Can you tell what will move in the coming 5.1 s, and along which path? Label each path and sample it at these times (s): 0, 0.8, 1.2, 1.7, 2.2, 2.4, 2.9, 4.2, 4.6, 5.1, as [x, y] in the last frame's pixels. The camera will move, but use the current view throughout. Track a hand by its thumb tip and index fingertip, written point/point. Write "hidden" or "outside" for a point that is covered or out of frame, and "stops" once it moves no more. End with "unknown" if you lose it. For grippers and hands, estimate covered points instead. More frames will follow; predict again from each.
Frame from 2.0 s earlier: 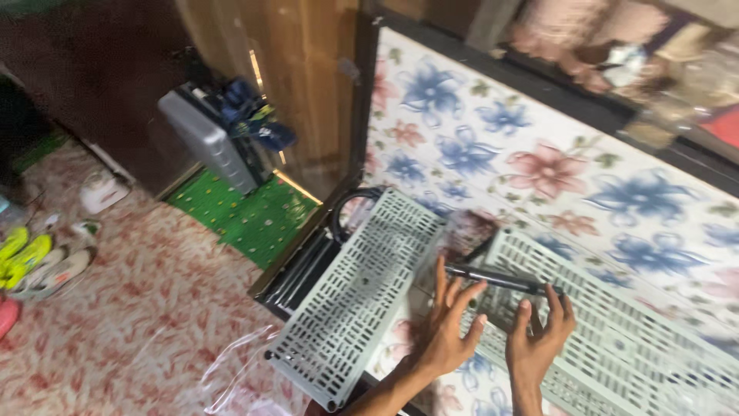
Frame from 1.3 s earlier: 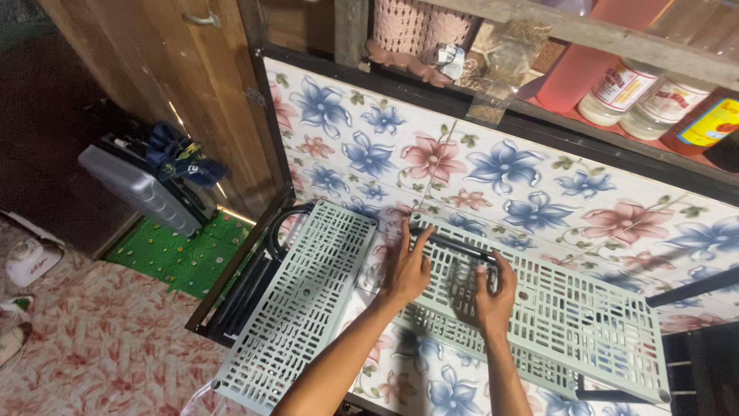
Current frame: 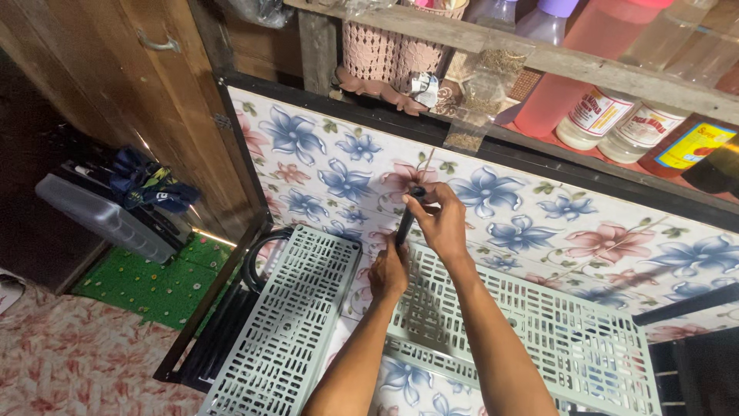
right hand: [407, 197]/[421, 194] [413, 197]/[416, 184] [408, 196]/[420, 183] [415, 200]/[417, 186] [409, 200]/[416, 175] [412, 201]/[414, 181] [405, 199]/[418, 184] [413, 198]/[418, 187] [412, 199]/[419, 182] [413, 199]/[425, 192]

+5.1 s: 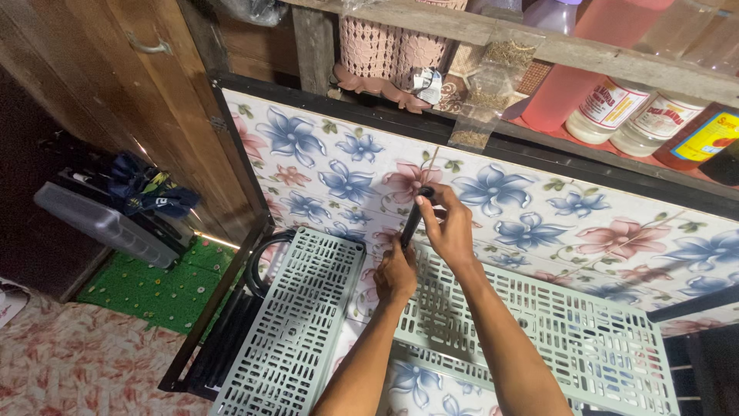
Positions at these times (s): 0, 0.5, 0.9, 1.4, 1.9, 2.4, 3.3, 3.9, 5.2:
left hand: [410, 246]/[399, 234] [413, 247]/[399, 235] [412, 246]/[400, 236] [412, 247]/[401, 236] [412, 246]/[400, 234] [415, 245]/[401, 234] [413, 250]/[401, 236] [382, 282]/[376, 265] [225, 365]/[220, 357]
right hand: [419, 198]/[431, 190] [423, 202]/[424, 178] [418, 197]/[433, 195] [421, 197]/[426, 174] [411, 192]/[438, 199] [422, 200]/[424, 174] [411, 199]/[424, 198] [408, 241]/[423, 229] [254, 296]/[256, 274]

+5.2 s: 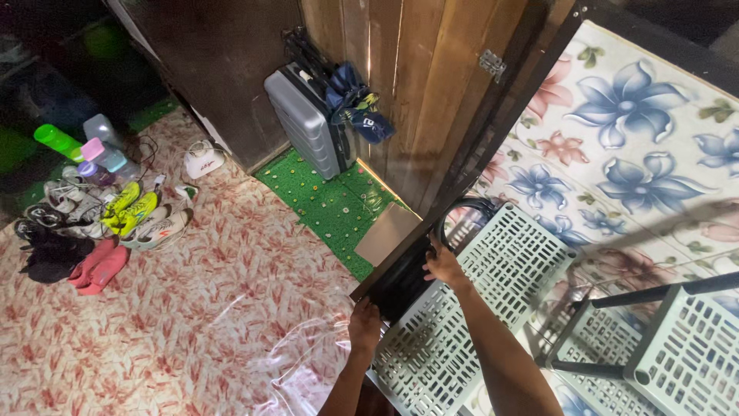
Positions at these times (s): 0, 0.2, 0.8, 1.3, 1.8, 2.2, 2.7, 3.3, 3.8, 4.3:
black plastic tube: [400, 280] [399, 277] [522, 289] [720, 415] outside outside [708, 394] [716, 398] [709, 392] [697, 385]
left hand: [376, 303]/[371, 293] [379, 299]/[373, 292] [467, 300]/[452, 275] [638, 401]/[642, 358] [647, 412]/[658, 381] [645, 396]/[635, 369] [652, 393]/[643, 370] [660, 399]/[650, 371] [656, 395]/[642, 366] [649, 392]/[633, 362]
right hand: [426, 253]/[430, 231] [424, 253]/[427, 234] [571, 309]/[594, 287] outside outside outside outside outside outside outside

